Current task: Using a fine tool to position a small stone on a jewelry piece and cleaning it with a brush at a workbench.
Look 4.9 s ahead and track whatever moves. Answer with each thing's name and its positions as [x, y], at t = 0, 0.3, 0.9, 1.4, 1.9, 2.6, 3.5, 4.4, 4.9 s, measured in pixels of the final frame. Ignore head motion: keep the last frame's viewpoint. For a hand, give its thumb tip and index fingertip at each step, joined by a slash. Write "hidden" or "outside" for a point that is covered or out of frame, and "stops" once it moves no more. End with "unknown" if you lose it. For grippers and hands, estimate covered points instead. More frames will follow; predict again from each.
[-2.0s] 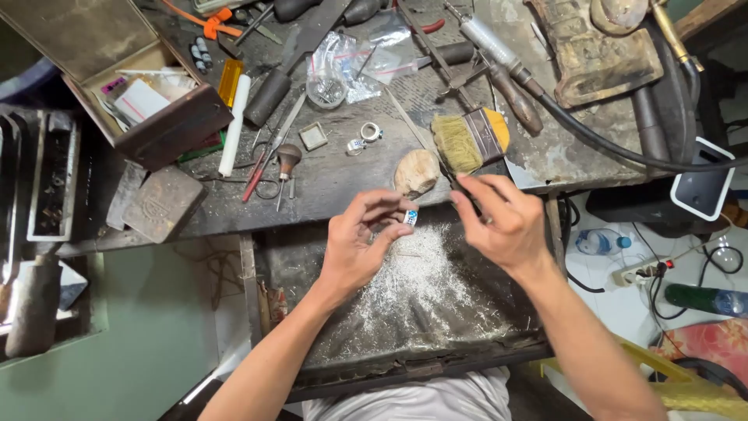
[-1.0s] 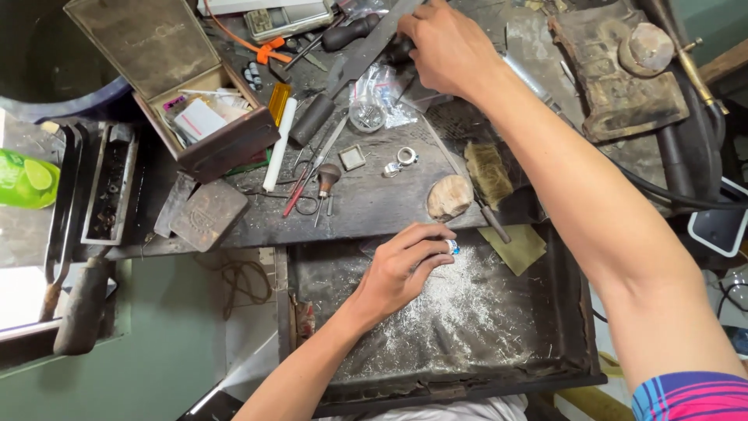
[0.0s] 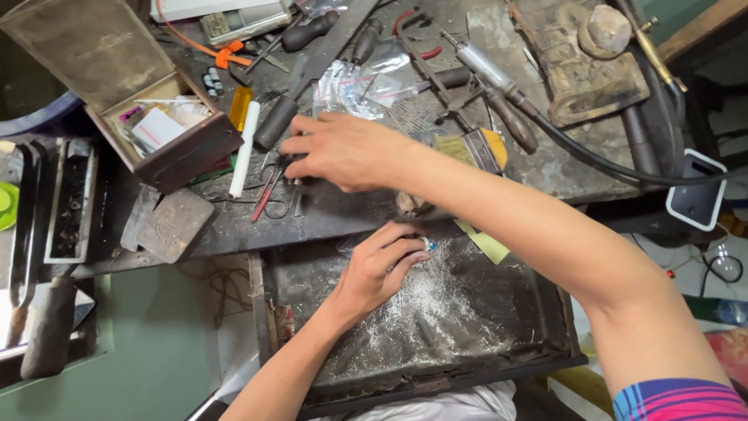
silver ring with blue stone: [428, 244] [424, 242] [402, 196] [430, 168] stops
graver with round wooden handle: [293, 173] [292, 163] [487, 200] [480, 193] [472, 185] [472, 183] [470, 181] [473, 181] [476, 180]
left hand: [429, 252]/[429, 249] [425, 251]/[425, 248] [398, 206]/[401, 188] [426, 172]/[436, 157] [426, 163]/[436, 154] [426, 164]/[434, 156] [431, 163]/[440, 156] stops
right hand: [318, 167]/[303, 175] [303, 148]/[294, 150] [471, 194]/[490, 200] [470, 192]/[454, 180] [456, 182]/[443, 174] [454, 179]/[439, 173] [450, 178]/[440, 177] [454, 177]/[440, 181] [452, 174]/[436, 169]

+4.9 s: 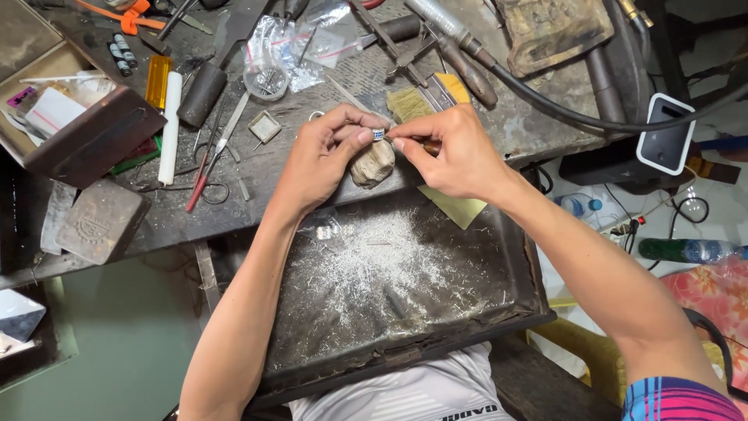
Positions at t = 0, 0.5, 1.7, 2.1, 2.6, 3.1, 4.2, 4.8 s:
right hand: [400, 139]/[383, 135] [401, 138]/[383, 137] [404, 136]/[392, 139] [401, 136]/[387, 133] [400, 133]/[385, 132] [394, 134]/[407, 153] [396, 131]/[388, 139] [394, 130]/[385, 132]

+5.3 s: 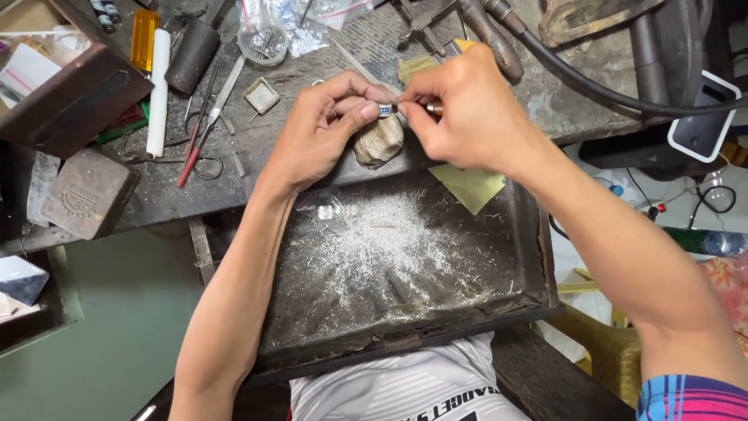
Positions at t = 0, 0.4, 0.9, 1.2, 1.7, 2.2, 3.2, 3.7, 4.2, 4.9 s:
silver ring with blue stone: [385, 110] [385, 110] [383, 109] [385, 109] [384, 108] [384, 109] [380, 108] [369, 106] [374, 108] [378, 110]
graver with round wooden handle: [431, 108] [426, 105] [432, 116] [433, 123] [433, 123] [435, 122] [425, 60] [434, 123] [433, 126] [430, 120]
left hand: [378, 107]/[384, 105] [379, 107]/[382, 107] [378, 109]/[385, 101] [381, 107]/[388, 102] [381, 106]/[388, 100] [379, 109]/[387, 100] [380, 124]/[385, 101] [387, 116]/[364, 101] [373, 114]/[366, 105] [370, 110]/[379, 107]
right hand: [406, 106]/[411, 122] [407, 101]/[416, 124] [407, 114]/[402, 116] [406, 119]/[392, 118] [405, 120]/[390, 122] [405, 119]/[393, 113] [406, 58]/[394, 43] [411, 119]/[393, 106] [409, 121]/[391, 117] [402, 115]/[389, 112]

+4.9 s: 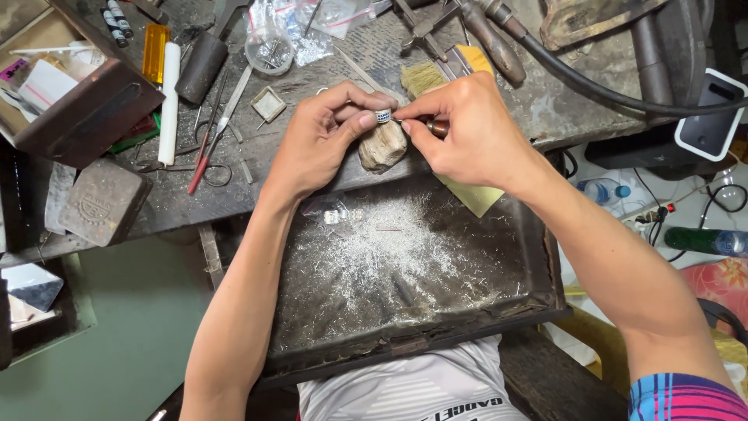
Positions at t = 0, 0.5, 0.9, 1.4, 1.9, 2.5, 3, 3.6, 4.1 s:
right hand: [406, 120]/[393, 118] [404, 121]/[393, 119] [405, 122]/[401, 129] [407, 120]/[404, 133] [408, 118]/[412, 131] [404, 120]/[388, 124] [404, 120]/[390, 118] [404, 119]/[401, 135] [406, 118]/[393, 130]

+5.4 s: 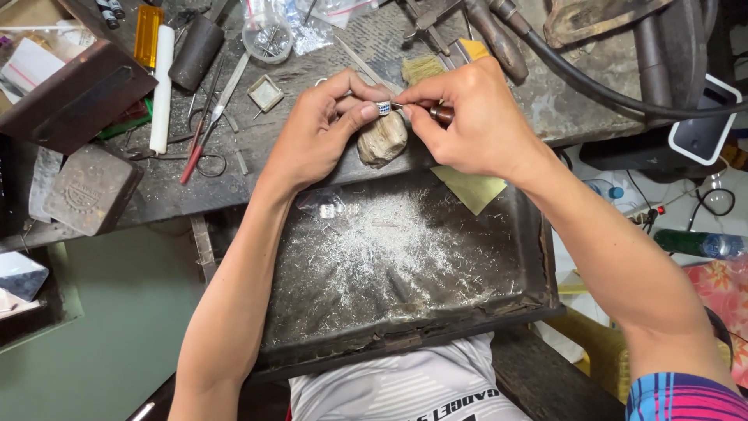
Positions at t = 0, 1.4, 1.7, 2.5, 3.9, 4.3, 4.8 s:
graver with round wooden handle: [437, 112] [429, 104] [426, 99] [417, 90] [432, 99] [433, 98] [427, 92]
right hand: [405, 108]/[394, 106] [405, 103]/[412, 119] [403, 101]/[407, 117] [409, 96]/[409, 106] [402, 99]/[396, 105] stops

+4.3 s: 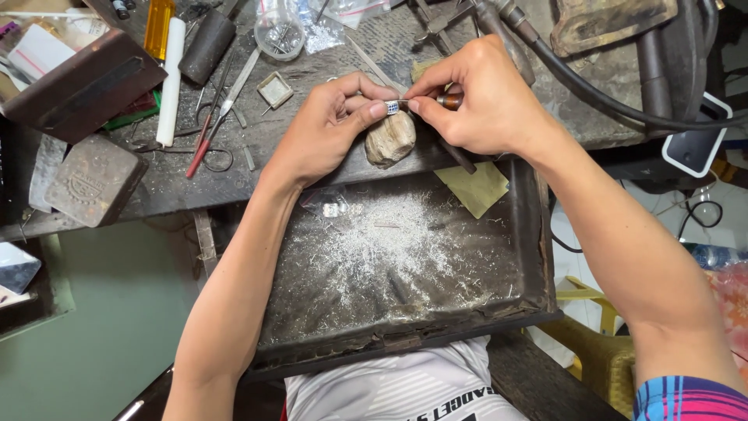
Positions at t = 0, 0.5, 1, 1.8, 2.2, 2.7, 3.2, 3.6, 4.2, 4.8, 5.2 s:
silver ring with blue stone: [392, 106] [391, 107] [392, 108] [369, 96] [361, 98] hidden hidden hidden hidden hidden hidden
graver with round wooden handle: [444, 101] [438, 95] [430, 98] [483, 162] [498, 168] [486, 158] [456, 131] [449, 124] [446, 125] stops
silver ring with blue stone: hidden hidden hidden hidden [316, 100] [365, 97] [398, 108] stops
left hand: [388, 105]/[395, 103] [388, 107]/[390, 112] [386, 108]/[387, 111] [381, 108]/[373, 71] [332, 113]/[321, 77] [368, 113]/[357, 88] [401, 122]/[403, 100] [389, 104]/[400, 95] [394, 103]/[406, 95] [396, 108]/[405, 99] [397, 109]/[403, 102]
right hand: [411, 99]/[406, 106] [411, 97]/[412, 107] [412, 98]/[438, 119] [456, 153]/[443, 151] [474, 158]/[461, 156] [459, 144]/[444, 144] [427, 128]/[416, 112] [429, 120]/[412, 110] [427, 124]/[409, 113] [424, 120]/[415, 123] [422, 119]/[416, 132]

